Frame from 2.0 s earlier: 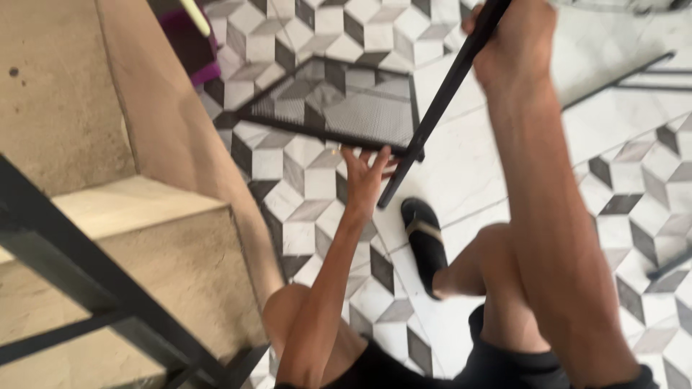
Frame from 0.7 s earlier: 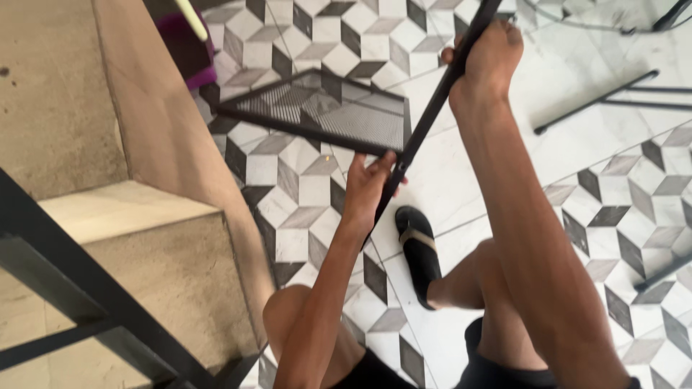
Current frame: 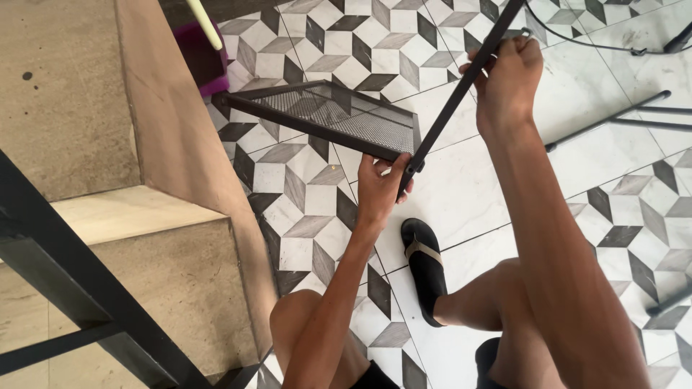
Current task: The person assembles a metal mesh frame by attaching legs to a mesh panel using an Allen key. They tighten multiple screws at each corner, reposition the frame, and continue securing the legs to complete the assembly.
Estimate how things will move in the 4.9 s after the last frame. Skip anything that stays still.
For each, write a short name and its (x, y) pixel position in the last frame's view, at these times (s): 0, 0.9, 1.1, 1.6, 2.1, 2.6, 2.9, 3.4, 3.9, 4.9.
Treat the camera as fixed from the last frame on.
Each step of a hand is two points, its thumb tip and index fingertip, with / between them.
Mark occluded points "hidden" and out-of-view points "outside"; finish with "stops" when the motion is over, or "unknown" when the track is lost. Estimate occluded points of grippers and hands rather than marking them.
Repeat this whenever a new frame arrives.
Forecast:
black metal mesh panel: (333, 118) (332, 113) (331, 111) (337, 108) (338, 104) (333, 105) (326, 95) (321, 96) stops
long black metal leg: (452, 105) (447, 118) (449, 120) (457, 117) (451, 115) (446, 116) (433, 111) (418, 112) stops
small Allen key: (519, 33) (471, 128) (470, 132) (461, 127) (462, 123) (456, 128) (444, 123) (435, 126) stops
left hand: (408, 151)/(399, 151) (424, 136)/(407, 134) (426, 136)/(407, 133) (429, 138)/(409, 131) (429, 138)/(407, 125) (424, 134)/(403, 123) (413, 136)/(388, 111) (404, 124)/(384, 110) stops
right hand: (508, 37)/(507, 40) (446, 159)/(480, 158) (443, 161)/(475, 161) (436, 154)/(458, 153) (431, 145)/(455, 152) (423, 148)/(453, 151) (406, 150)/(439, 144) (397, 151)/(431, 139) (410, 146)/(432, 146) (407, 159)/(428, 152)

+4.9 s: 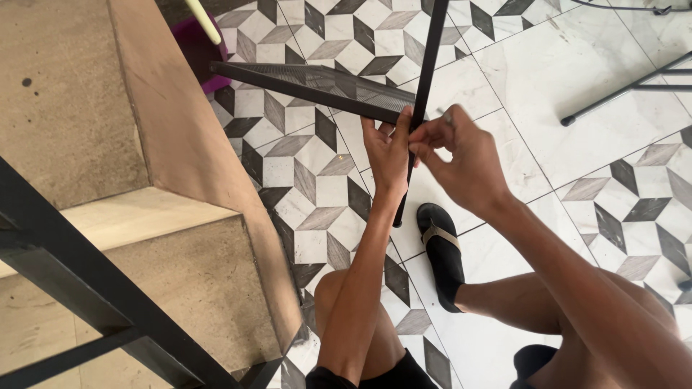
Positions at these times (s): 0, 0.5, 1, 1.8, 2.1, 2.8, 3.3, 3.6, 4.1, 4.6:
long black metal leg: (422, 97) (431, 97) (420, 100) (419, 91) (429, 95) (445, 96) (451, 95) (449, 98) (446, 94) (441, 99)
small Allen key: (444, 115) (456, 115) (451, 115) (446, 108) (454, 111) (466, 100) (472, 104) (473, 101) (472, 94) (463, 99)
left hand: (408, 110)/(390, 98) (415, 114)/(396, 100) (406, 115)/(385, 105) (406, 116)/(388, 104) (405, 115)/(389, 100) (415, 123)/(397, 106) (411, 124)/(405, 118) (411, 123)/(409, 115) (415, 127)/(405, 119) (419, 130)/(405, 118)
right hand: (416, 147)/(438, 139) (423, 138)/(445, 133) (413, 142)/(440, 130) (411, 143)/(437, 132) (417, 140)/(442, 126) (433, 136)/(450, 116) (434, 137)/(451, 119) (436, 136)/(453, 117) (438, 135)/(451, 114) (430, 137)/(451, 117)

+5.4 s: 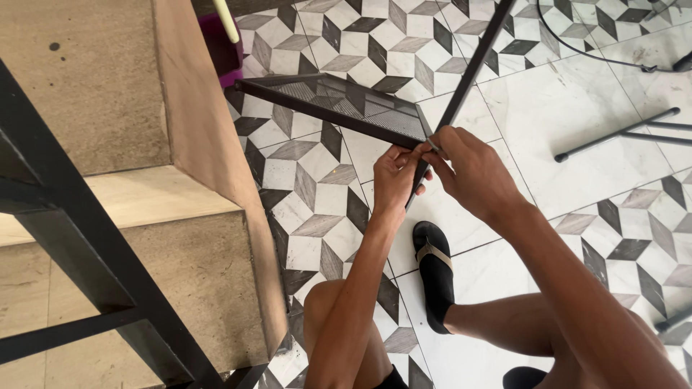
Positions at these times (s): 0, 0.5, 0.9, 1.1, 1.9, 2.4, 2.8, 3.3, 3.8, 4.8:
black metal mesh panel: (337, 106) (336, 106) (336, 106) (332, 102) (366, 115) (468, 125) (478, 122) (497, 126) (477, 144) (480, 151)
long black metal leg: (448, 117) (443, 121) (449, 120) (440, 116) (429, 105) (387, 103) (418, 111) (409, 115) (359, 116) (377, 99)
small Allen key: (435, 145) (485, 116) (463, 124) (450, 129) (494, 119) (596, 105) (589, 101) (449, 115) (423, 120) (419, 124)
left hand: (423, 146)/(426, 149) (421, 144)/(424, 149) (421, 141)/(427, 146) (422, 140)/(424, 147) (396, 141)/(400, 135) (370, 127)/(384, 129) (403, 127)/(423, 141) (387, 140)/(400, 155) (343, 135)/(366, 143) (367, 130)/(373, 133)
right hand: (426, 157)/(440, 148) (455, 136)/(465, 125) (423, 162)/(431, 136) (422, 153)/(441, 140) (473, 144)/(482, 132) (567, 139)/(578, 123) (556, 141)/(581, 115) (438, 134)/(451, 122) (414, 149)/(435, 137) (408, 151)/(430, 140)

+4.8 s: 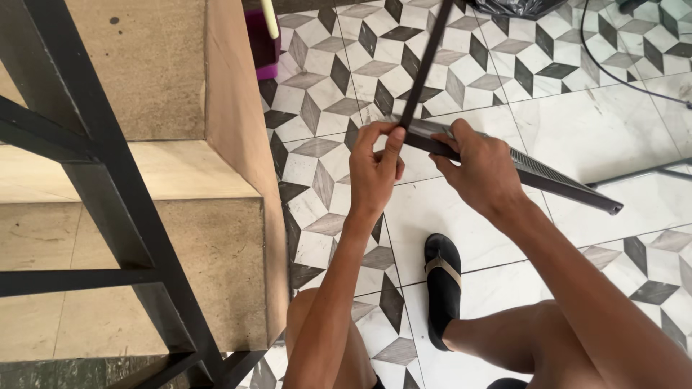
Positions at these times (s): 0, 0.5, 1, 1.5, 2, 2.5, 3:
black metal mesh panel: (508, 165) (509, 171) (513, 168) (518, 174) (534, 178) (518, 188) (515, 200)
long black metal leg: (412, 103) (409, 97) (412, 97) (431, 90) (443, 92) (440, 96) (450, 99)
left hand: (399, 131)/(403, 136) (394, 132)/(398, 133) (400, 127)/(401, 126) (414, 123)/(410, 118) (424, 114)/(421, 127) (429, 93)/(436, 126) (435, 95)/(446, 133)
right hand: (435, 158)/(458, 149) (434, 154)/(456, 145) (433, 153)/(455, 145) (437, 149)/(453, 144) (450, 154)/(476, 154) (456, 154)/(484, 148) (460, 121)/(458, 94)

